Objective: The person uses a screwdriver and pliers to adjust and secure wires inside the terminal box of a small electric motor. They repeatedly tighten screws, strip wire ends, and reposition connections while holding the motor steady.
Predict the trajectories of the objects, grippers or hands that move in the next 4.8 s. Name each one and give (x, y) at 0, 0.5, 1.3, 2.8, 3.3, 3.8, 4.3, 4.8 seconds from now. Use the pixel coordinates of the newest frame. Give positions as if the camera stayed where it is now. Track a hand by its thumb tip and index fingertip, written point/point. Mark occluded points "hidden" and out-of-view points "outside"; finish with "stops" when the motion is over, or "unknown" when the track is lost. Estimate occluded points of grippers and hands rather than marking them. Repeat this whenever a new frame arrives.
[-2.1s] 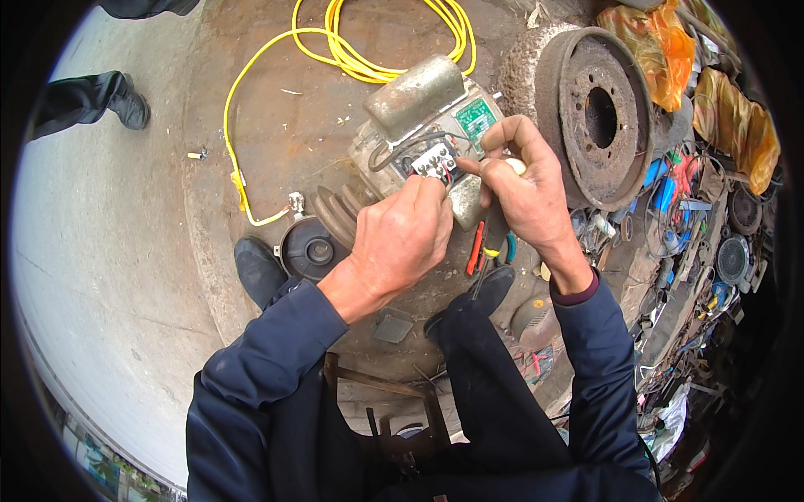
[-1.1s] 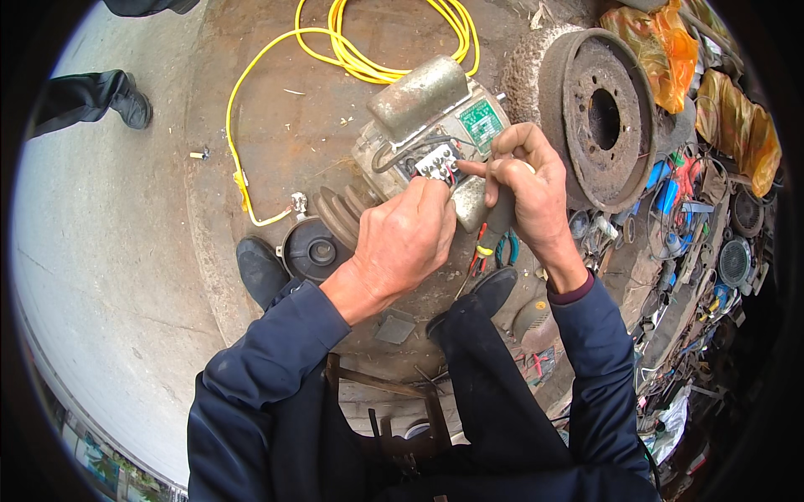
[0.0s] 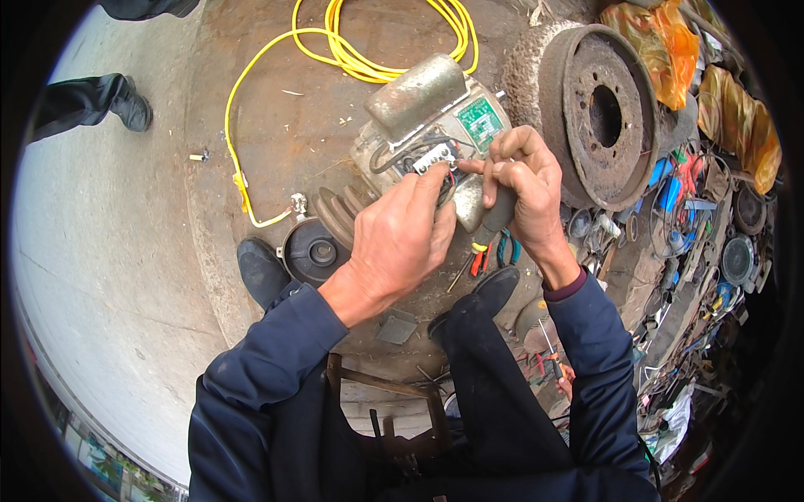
black and yellow screwdriver: (491, 226) (491, 227) (501, 268) (493, 262) stops
left hand: (444, 206)/(444, 166) (444, 207)/(443, 162) (437, 207)/(443, 165) (424, 195)/(441, 163) (424, 200)/(441, 170) (437, 151)/(442, 137) (457, 151)/(456, 140) (449, 149)/(451, 136)
right hand: (502, 165)/(497, 153) (502, 166)/(498, 156) (455, 178)/(460, 184) (458, 175)/(464, 180) stops

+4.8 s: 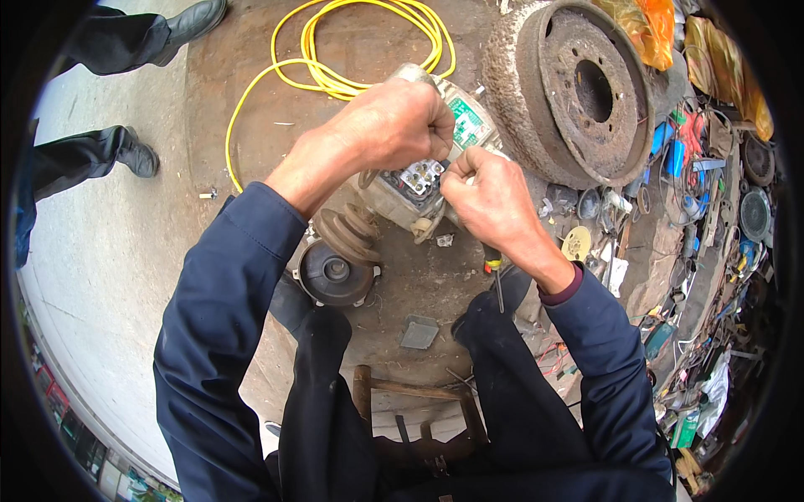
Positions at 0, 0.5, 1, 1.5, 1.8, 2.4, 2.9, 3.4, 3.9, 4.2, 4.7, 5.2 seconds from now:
black and yellow screwdriver: (492, 259) (492, 258) (493, 257) (493, 256) (493, 257) (493, 258) (493, 258) (501, 250) (607, 203) (523, 187) (499, 174) (505, 168)
left hand: (434, 154)/(434, 141) (438, 159)/(437, 145) (438, 158)/(437, 144) (437, 159)/(437, 146) (433, 158)/(430, 147) (427, 161)/(431, 151) (425, 178)/(436, 161) (435, 181)/(441, 160) stops

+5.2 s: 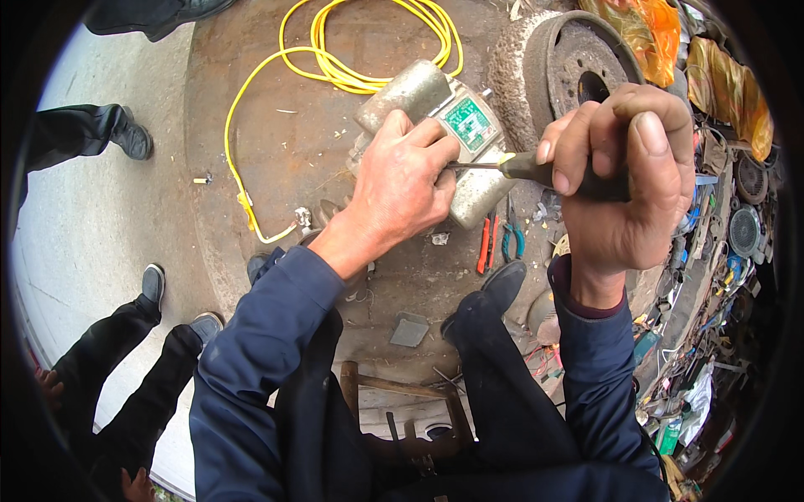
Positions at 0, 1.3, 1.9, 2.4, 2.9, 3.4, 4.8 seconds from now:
black and yellow screwdriver: (525, 167) (536, 198) (539, 161) (537, 177) (533, 183) (546, 172) (542, 153)
right hand: (656, 131)/(611, 101) (537, 211)/(575, 171) (529, 171)/(573, 127) (522, 182)/(570, 131) (514, 197)/(561, 145) (533, 180)/(580, 133) (534, 180)/(557, 136)

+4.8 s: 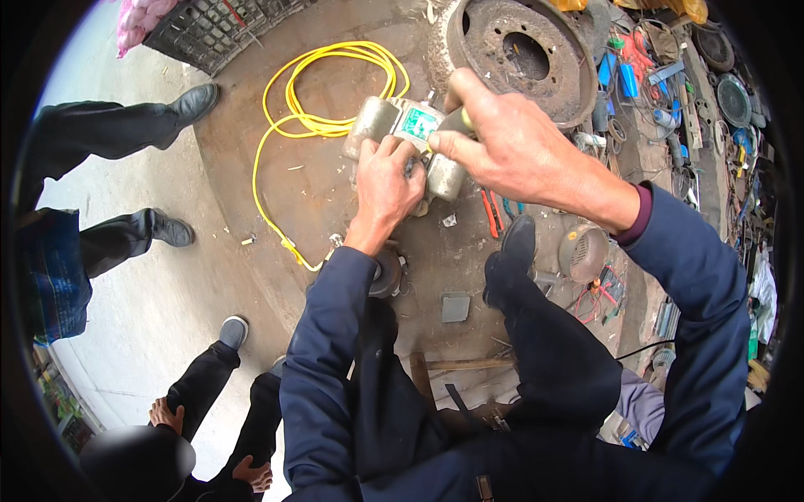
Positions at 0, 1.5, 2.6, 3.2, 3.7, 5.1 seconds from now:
black and yellow screwdriver: (452, 124) hidden (438, 117) (410, 133) (407, 135) (430, 143)
left hand: (415, 164)/(416, 153) (380, 171)/(380, 160) (394, 155)/(398, 146) (391, 154)/(398, 146) (396, 150)/(394, 148) (401, 146)/(398, 140)
right hand: (456, 144)/(457, 109) (395, 154)/(411, 153) (513, 10)/(503, 68) (466, 62)/(462, 105) (452, 66)/(440, 99) (457, 134)/(427, 127)

